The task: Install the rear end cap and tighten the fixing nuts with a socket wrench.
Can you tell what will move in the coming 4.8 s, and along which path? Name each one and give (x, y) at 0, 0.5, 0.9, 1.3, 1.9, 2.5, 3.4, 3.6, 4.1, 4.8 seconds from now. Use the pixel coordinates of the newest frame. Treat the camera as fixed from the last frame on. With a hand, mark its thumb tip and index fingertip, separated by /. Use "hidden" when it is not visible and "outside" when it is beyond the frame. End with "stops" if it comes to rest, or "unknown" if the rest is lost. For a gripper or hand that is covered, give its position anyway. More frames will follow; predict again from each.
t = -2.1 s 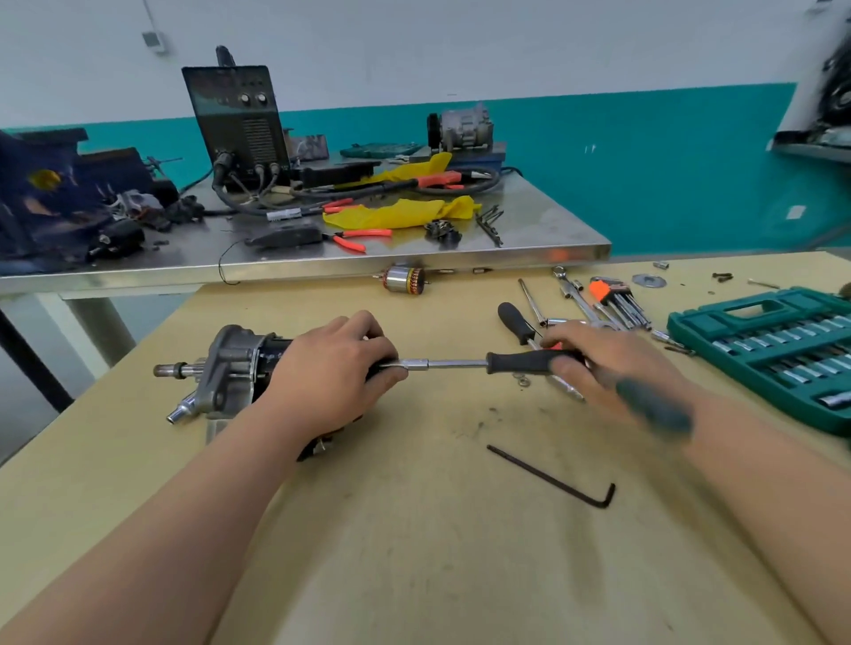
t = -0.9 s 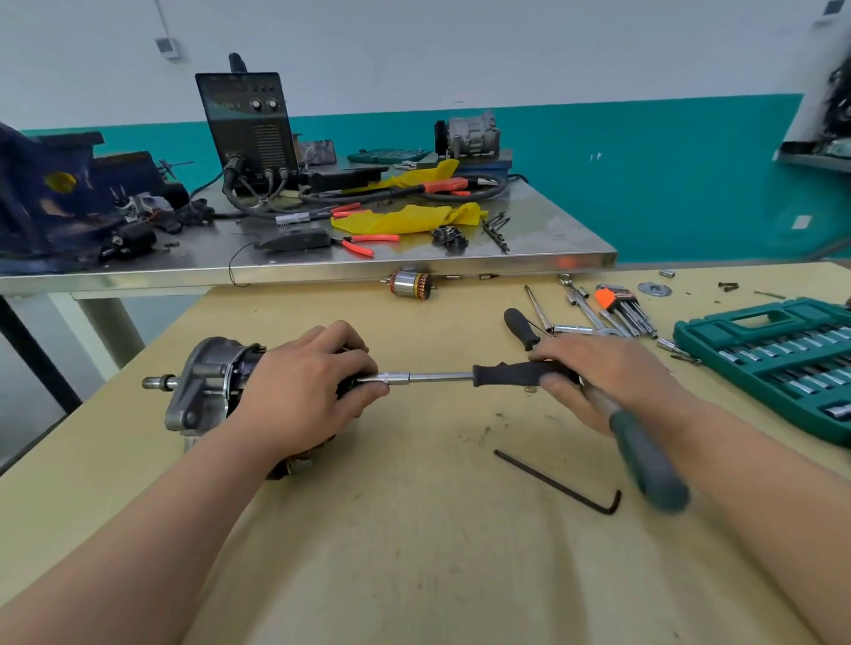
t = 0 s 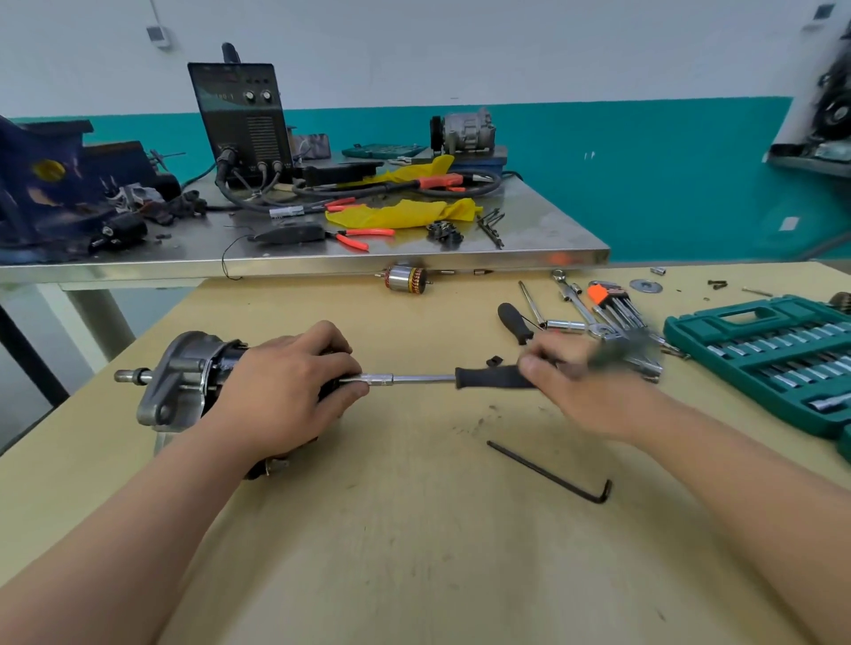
black and silver starter motor: (223, 396) (222, 397) (229, 395) (223, 402) (221, 398) (195, 409) (199, 407) (203, 405) (179, 417) (167, 423)
green-handled ratchet wrench with black-grip extension: (535, 376) (539, 392) (543, 392) (537, 390) (536, 377) (524, 412) (521, 403) (528, 407) (512, 401) (507, 399)
slim chrome deep socket: (371, 380) (370, 381) (376, 383) (366, 380) (368, 380) (346, 388) (352, 390) (359, 392) (332, 390) (324, 392)
left hand: (366, 381)/(356, 380) (365, 382)/(355, 379) (369, 386)/(361, 376) (366, 389)/(350, 383) (363, 381)/(351, 384) (344, 394)/(336, 383) (348, 396)/(339, 389) (348, 390)/(340, 392) (326, 390)/(320, 388) (320, 395)/(316, 390)
right hand: (515, 349)/(526, 367) (515, 356)/(508, 401) (520, 345)/(509, 388) (517, 343)/(508, 396) (509, 371)/(520, 372) (501, 361)/(491, 429) (504, 370)/(503, 407) (502, 355)/(499, 412) (484, 357)/(480, 422) (484, 354)/(488, 399)

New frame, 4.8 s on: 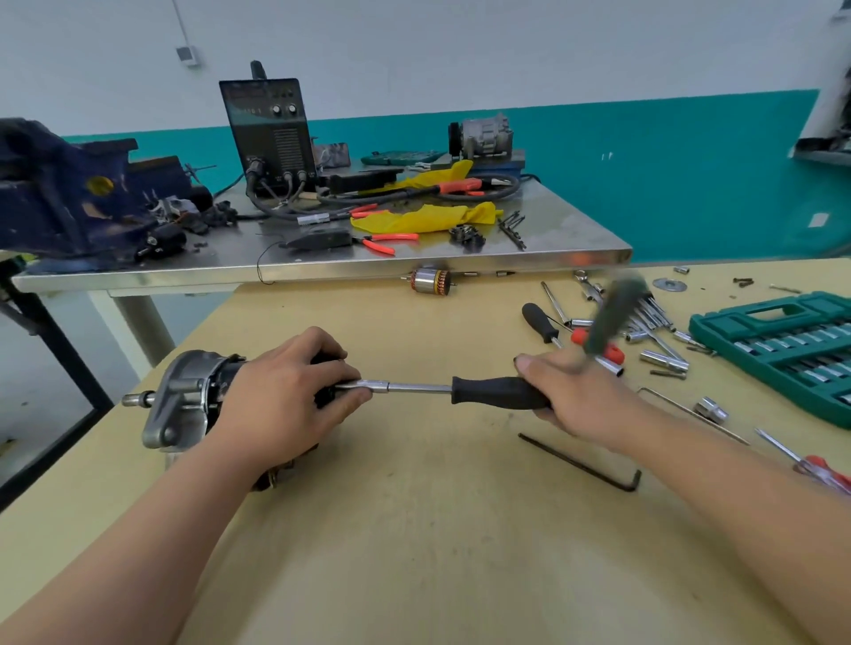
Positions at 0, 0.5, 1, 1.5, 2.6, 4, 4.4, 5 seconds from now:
black and silver starter motor: (229, 412) (226, 414) (226, 419) (256, 410) (285, 394) (266, 400) (258, 404) (267, 402)
green-handled ratchet wrench with black-grip extension: (539, 392) (539, 381) (553, 386) (565, 389) (570, 401) (560, 392) (552, 402) (557, 386)
slim chrome deep socket: (366, 386) (364, 388) (381, 391) (396, 396) (411, 384) (405, 394) stops
left hand: (364, 388)/(357, 385) (366, 400)/(359, 388) (339, 411)/(337, 366) (364, 401)/(363, 367) (389, 380)/(384, 347) (401, 383)/(390, 380) stops
right hand: (515, 349)/(520, 393) (508, 350)/(516, 397) (526, 372)/(523, 393) (540, 374)/(538, 395) (539, 401)/(538, 383) (553, 351)/(555, 372) (551, 358)/(549, 390) (547, 371)/(554, 385)

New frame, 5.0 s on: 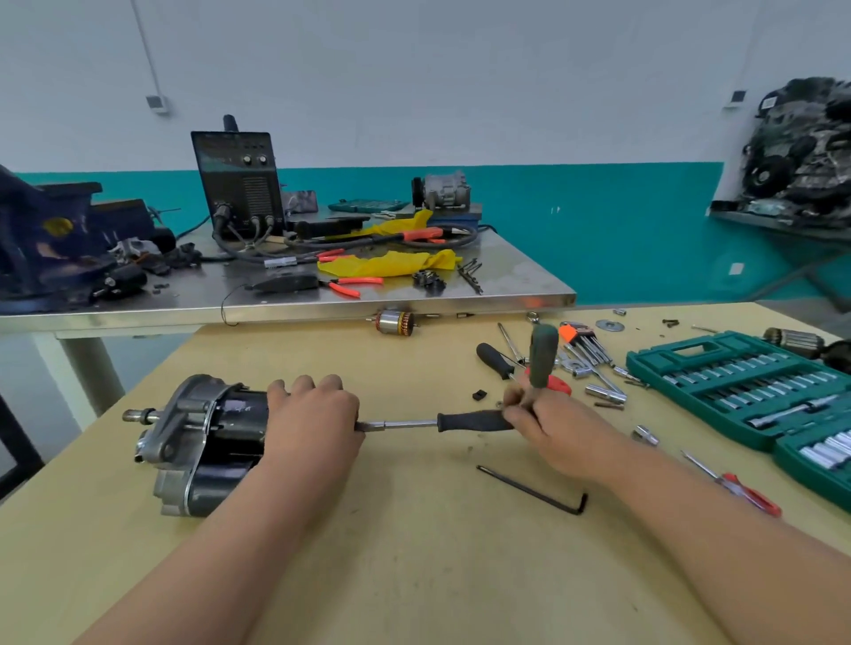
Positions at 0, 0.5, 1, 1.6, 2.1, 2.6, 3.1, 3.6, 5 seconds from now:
black and silver starter motor: (230, 443) (233, 441) (227, 444) (221, 447) (216, 448) (218, 445) (214, 448) (202, 454) (225, 441)
green-handled ratchet wrench with black-grip extension: (511, 418) (514, 409) (510, 415) (504, 432) (501, 409) (501, 420) (501, 425) (494, 435) (506, 431)
slim chrome deep socket: (370, 426) (371, 423) (366, 423) (360, 422) (358, 421) (362, 426) (357, 432) (345, 429) (362, 424)
left hand: (362, 416)/(350, 414) (366, 415)/(354, 411) (356, 411)/(350, 412) (355, 412)/(347, 408) (353, 413)/(343, 412) (356, 415)/(347, 414) (350, 421)/(343, 418) (339, 419)/(333, 416) (353, 410)/(347, 406)
right hand: (501, 404)/(508, 417) (500, 408)/(495, 410) (503, 375)/(502, 397) (496, 398)/(497, 436) (493, 409)/(483, 387) (488, 405)/(481, 403) (495, 382)/(482, 420) (478, 392)/(471, 442) (484, 392)/(476, 429)

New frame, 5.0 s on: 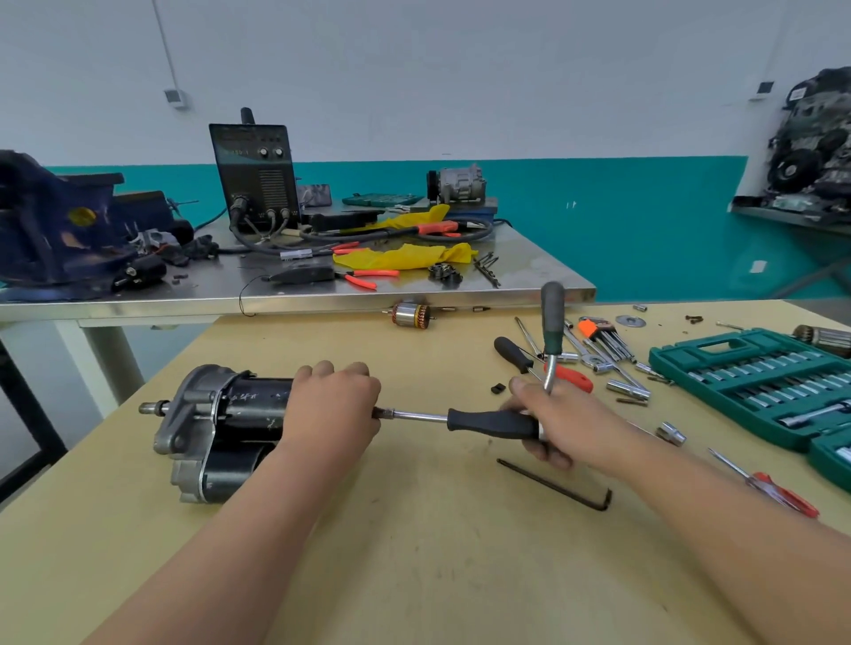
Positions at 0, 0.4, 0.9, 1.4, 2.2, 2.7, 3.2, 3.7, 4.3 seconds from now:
black and silver starter motor: (246, 428) (251, 425) (245, 427) (238, 429) (232, 427) (232, 424) (225, 435) (218, 438) (211, 445)
green-handled ratchet wrench with black-grip extension: (528, 424) (529, 425) (520, 410) (522, 420) (515, 430) (519, 438) (517, 440) (517, 444) (544, 428)
slim chrome deep socket: (382, 414) (385, 417) (380, 413) (376, 418) (360, 417) (361, 418) (358, 430) (353, 430) (349, 411)
left hand: (372, 400)/(365, 396) (375, 402)/(367, 398) (372, 402)/(365, 395) (372, 408)/(369, 393) (343, 434)/(343, 377) (344, 430)/(343, 379) (333, 423)/(333, 395) (325, 417)/(327, 391) (327, 428)/(327, 389)
right hand: (506, 384)/(497, 421) (505, 387)/(497, 414) (495, 388)/(492, 405) (493, 422)/(495, 408) (490, 419)/(484, 421) (496, 401)/(497, 440) (488, 431)/(485, 457) (486, 443)/(488, 467) (495, 425)/(501, 423)

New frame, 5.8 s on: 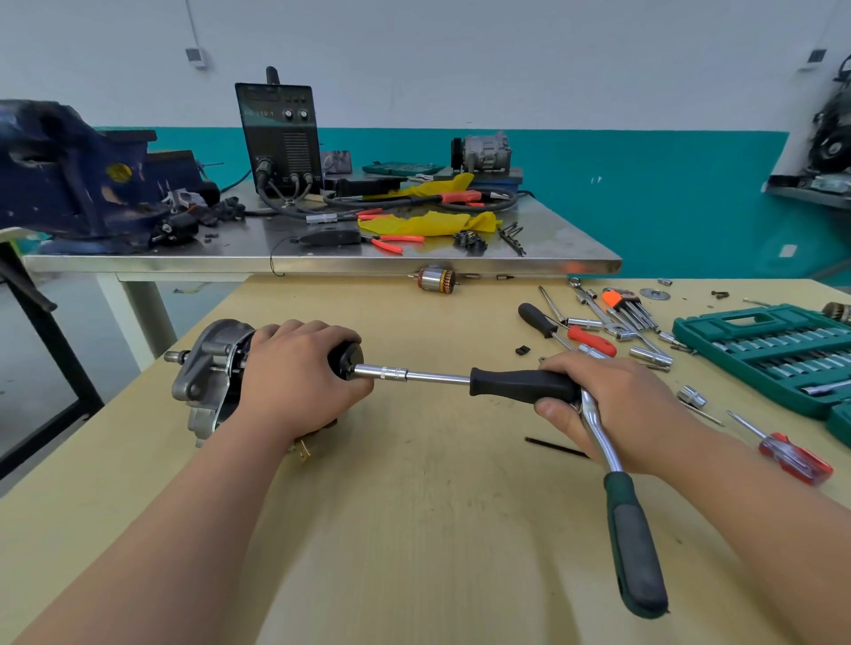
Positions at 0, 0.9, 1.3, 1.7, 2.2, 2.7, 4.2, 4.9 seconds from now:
black and silver starter motor: (263, 380) (261, 384) (270, 380) (294, 377) (324, 371) stops
green-handled ratchet wrench with black-grip extension: (569, 391) (559, 398) (616, 389) (797, 348) (835, 328) outside outside outside
slim chrome deep socket: (380, 372) (373, 371) (383, 377) (469, 323) (517, 411) (627, 416) (635, 367) (635, 367)
wide chrome deep socket: (593, 354) (593, 354) (593, 354) (593, 354) (593, 354) (593, 354) (590, 338) (582, 334)
left hand: (365, 369)/(360, 342) (354, 362)/(353, 344) (369, 376)/(364, 356) (401, 355)/(388, 349) (546, 377)/(511, 395) (640, 418)/(613, 437) (577, 333)/(585, 329) (573, 324)/(603, 321)
right hand: (533, 405)/(531, 378) (513, 404)/(496, 373) (514, 398)/(516, 407) (608, 334)/(599, 339) (645, 323)/(655, 346) (795, 290)/(803, 307) (730, 309)/(722, 329) (700, 323)/(694, 343)

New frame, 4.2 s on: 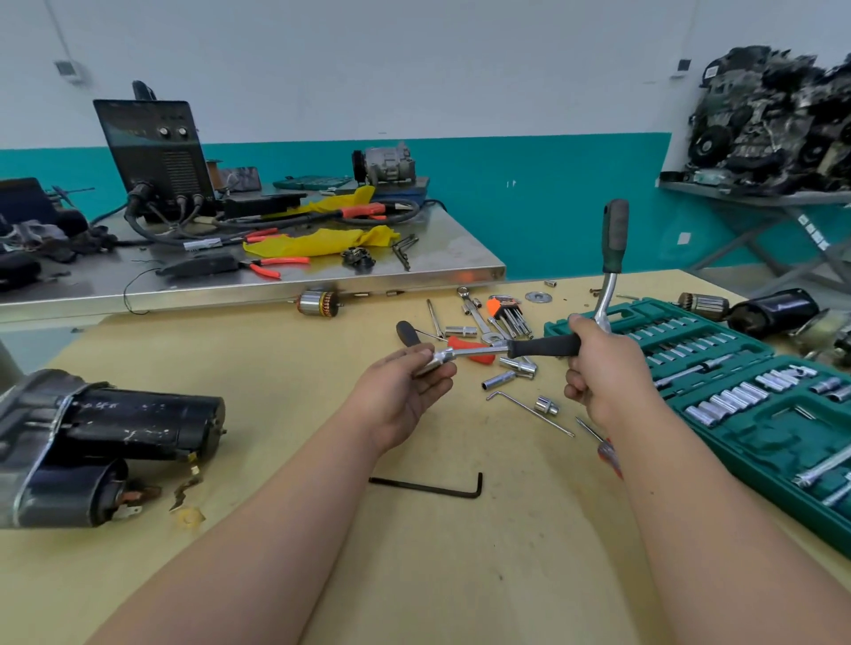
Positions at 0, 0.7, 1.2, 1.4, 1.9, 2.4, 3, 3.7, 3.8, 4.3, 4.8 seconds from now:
black and silver starter motor: (90, 450) (90, 450) (90, 450) (90, 450) (76, 445) (169, 390) (177, 361) (177, 345) (171, 342) (154, 353) (152, 358)
green-handled ratchet wrench with black-grip extension: (576, 343) (567, 358) (556, 362) (537, 395) (406, 416) stops
wide chrome deep socket: (433, 360) (415, 360) (408, 319) (426, 449) (404, 456) stops
small metal nut: (411, 383) (411, 383) (411, 383) (411, 383) (411, 383) (381, 343) (321, 262) (258, 295) (289, 255) (225, 294) (219, 309)
left hand: (428, 354)/(435, 349) (415, 348)/(436, 344) (425, 309)/(439, 295) (320, 356)/(310, 329) (234, 434)/(198, 415) (235, 279)/(218, 309) (172, 249)/(200, 288) (166, 241)/(196, 283) (167, 240)/(204, 277) (162, 251)/(239, 272) (162, 252)/(239, 273)
right hand: (568, 317)/(565, 336) (544, 332)/(541, 352) (533, 331)/(524, 349) (532, 357)/(541, 386) (438, 353)/(453, 360) (416, 380)/(413, 384) (322, 264)/(293, 261) (261, 286)/(238, 295) (294, 252)/(250, 254) (231, 299)/(197, 282) (223, 309)/(195, 300)

